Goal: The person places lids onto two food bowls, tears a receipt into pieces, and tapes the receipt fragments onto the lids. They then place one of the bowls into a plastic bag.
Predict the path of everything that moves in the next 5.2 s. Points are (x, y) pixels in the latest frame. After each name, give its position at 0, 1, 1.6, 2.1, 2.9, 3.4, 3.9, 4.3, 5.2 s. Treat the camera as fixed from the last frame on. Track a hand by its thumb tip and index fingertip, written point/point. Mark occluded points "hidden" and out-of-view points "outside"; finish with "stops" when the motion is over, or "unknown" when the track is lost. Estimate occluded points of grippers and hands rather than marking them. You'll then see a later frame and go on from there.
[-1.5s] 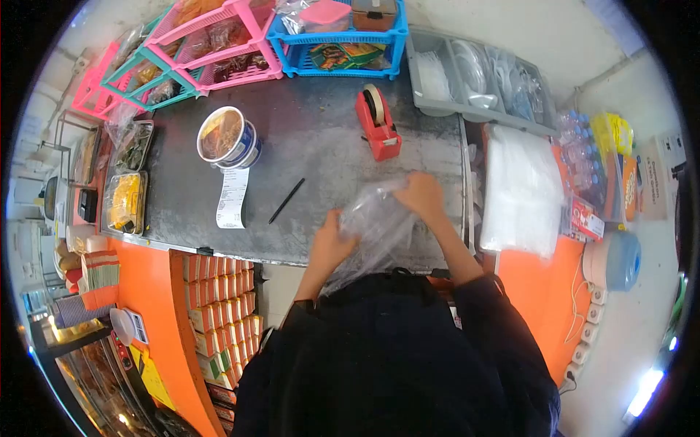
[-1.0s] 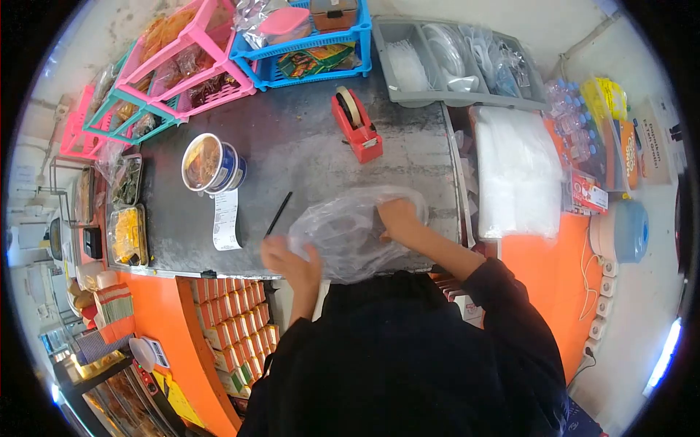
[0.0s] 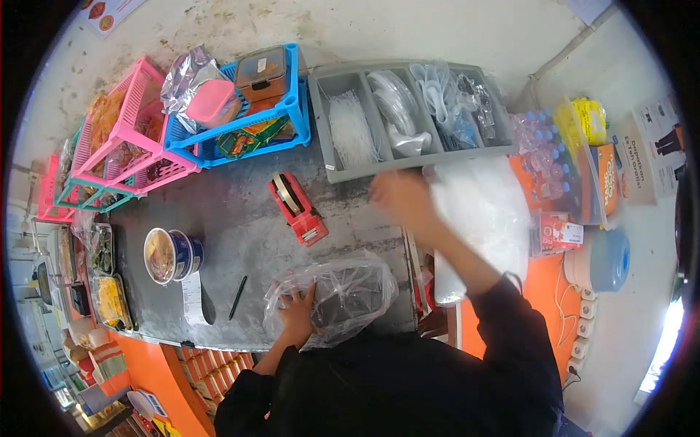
plastic-wrapped cutlery: (436, 95) (438, 97) (344, 246) hidden hidden hidden hidden hidden (325, 290)
left hand: (319, 332)/(311, 282) (281, 344)/(280, 331) (301, 333)/(274, 318) (278, 431)/(263, 429) outside unknown
right hand: (380, 210)/(376, 205) (415, 133)/(414, 130) (354, 304)/(354, 301) (267, 432)/(254, 426) outside unknown

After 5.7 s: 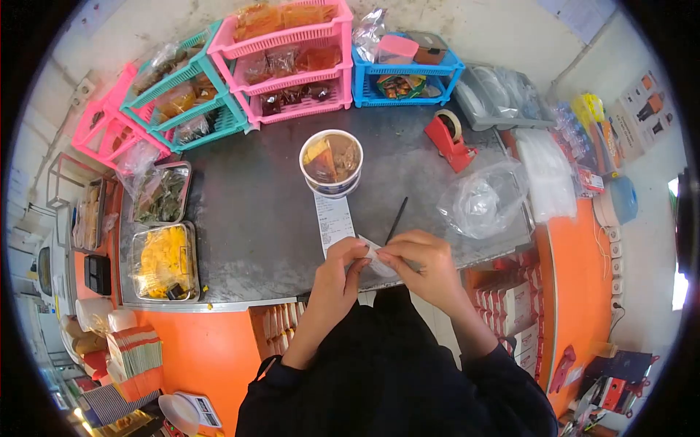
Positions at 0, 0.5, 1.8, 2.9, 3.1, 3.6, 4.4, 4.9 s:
white label backing paper: (377, 259) (367, 198) (326, 181) (315, 133) (321, 138) (330, 176) (286, 129) (243, 191)
printed white order label: hidden hidden (340, 178) (329, 154) (329, 154) (329, 154) (315, 165) (265, 217)
printed white order label: hidden hidden hidden (345, 193) (346, 200) (355, 224) (343, 132) (330, 171)
blue and white lidded food bowl: (331, 160) (331, 160) (331, 160) (331, 160) (331, 160) (331, 160) (317, 170) (270, 222)
left hand: (363, 258)/(351, 240) (350, 231)/(334, 210) (328, 198)/(333, 204) (327, 186)/(313, 170) (335, 195)/(315, 177) (328, 222)/(317, 205) (287, 177)/(296, 172) (244, 239)/(252, 229)
right hand: (385, 262)/(384, 250) (371, 220)/(371, 217) (351, 180)/(354, 175) (344, 190)/(348, 175) (352, 192)/(352, 174) (362, 219)/(362, 211) (345, 131)/(346, 127) (332, 174)/(327, 164)

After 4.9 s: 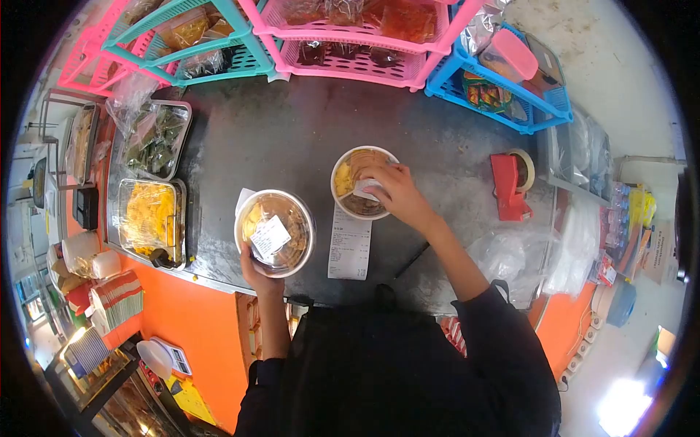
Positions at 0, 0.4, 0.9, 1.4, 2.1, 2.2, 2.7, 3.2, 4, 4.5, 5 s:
white label backing paper: (245, 200) (261, 205) (299, 206) (237, 219) (260, 203) (260, 203) (260, 203) (260, 203) (260, 203) (260, 203) hidden
printed white order label: (269, 237) (289, 245) (367, 230) (451, 182) (423, 195) stops
blue and white lidded food bowl: (275, 233) (294, 239) (365, 220) (446, 180) (422, 192) stops
left hand: (240, 245)/(251, 226) (254, 249)/(267, 230) (299, 226)/(314, 191) (245, 224)/(236, 207) (363, 196)/(358, 169) (362, 195)/(358, 169) (359, 180)/(355, 173) (355, 180)/(359, 172) (356, 183)/(357, 179) (354, 190)/(362, 178) (362, 175)/(360, 174)
right hand: (367, 192)/(365, 177) (363, 209)/(358, 172) (408, 216)/(394, 196) (481, 198)/(465, 182) (462, 198)/(454, 185) stops

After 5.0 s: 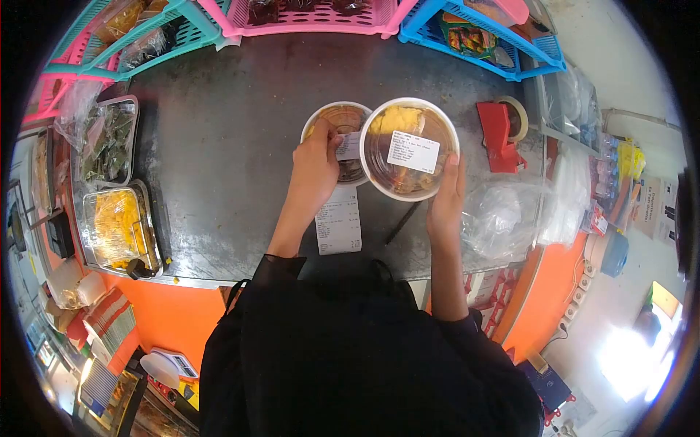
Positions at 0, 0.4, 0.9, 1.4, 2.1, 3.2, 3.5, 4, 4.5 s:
printed white order label: (413, 152) (411, 152) (429, 152) (433, 153) (429, 153) (429, 153) (422, 154) stops
blue and white lidded food bowl: (409, 150) (408, 150) (424, 151) (425, 152) (423, 152) (423, 152) (417, 152) stops
left hand: (337, 136)/(334, 136) (341, 149)/(340, 139) (336, 145)/(332, 139) (325, 140)/(315, 122) (339, 134)/(318, 128) (342, 174)/(330, 135) (335, 153)/(328, 138) (327, 144)/(328, 139) (337, 148)/(337, 139)
right hand: (455, 156)/(443, 142) (457, 157)/(442, 143) (468, 162)/(452, 148) (470, 163)/(454, 148) (467, 161)/(452, 146) (469, 162)/(454, 149) (464, 163)/(450, 150) stops

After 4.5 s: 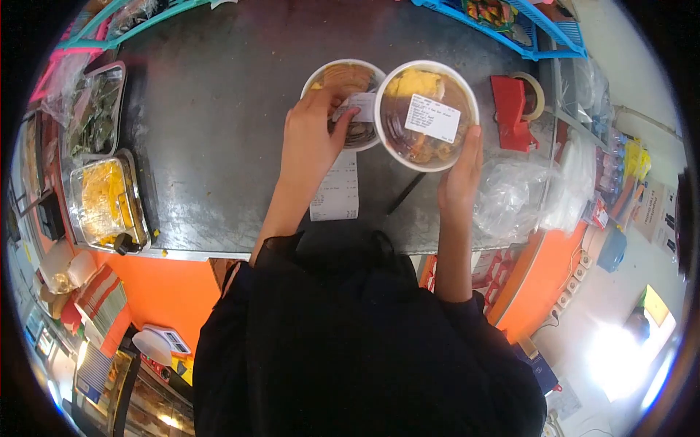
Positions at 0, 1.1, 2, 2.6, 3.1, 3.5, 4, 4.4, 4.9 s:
left hand: (342, 107)/(341, 97) (348, 108)/(344, 97) (350, 110)/(347, 97) (349, 102)/(339, 98) (350, 118)/(351, 103) (344, 105)/(341, 98) (355, 110)/(333, 88) (348, 103)/(309, 59) (335, 90)/(314, 75)

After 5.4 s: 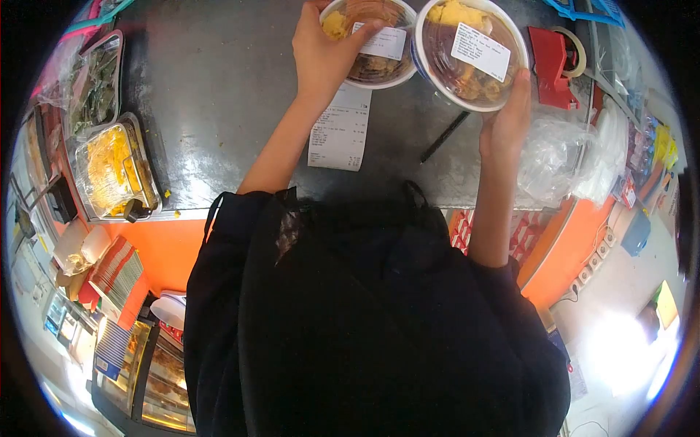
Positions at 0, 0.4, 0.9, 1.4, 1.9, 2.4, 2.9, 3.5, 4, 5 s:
left hand: (382, 19)/(343, 10) (361, 36)/outside (324, 138)/(316, 101) (319, 130)/(318, 111) (373, 55)/(359, 24) (362, 26)/(358, 17) (359, 28)/(347, 15) (361, 14)/outside (365, 43)/(361, 19) (366, 30)/(354, 21)

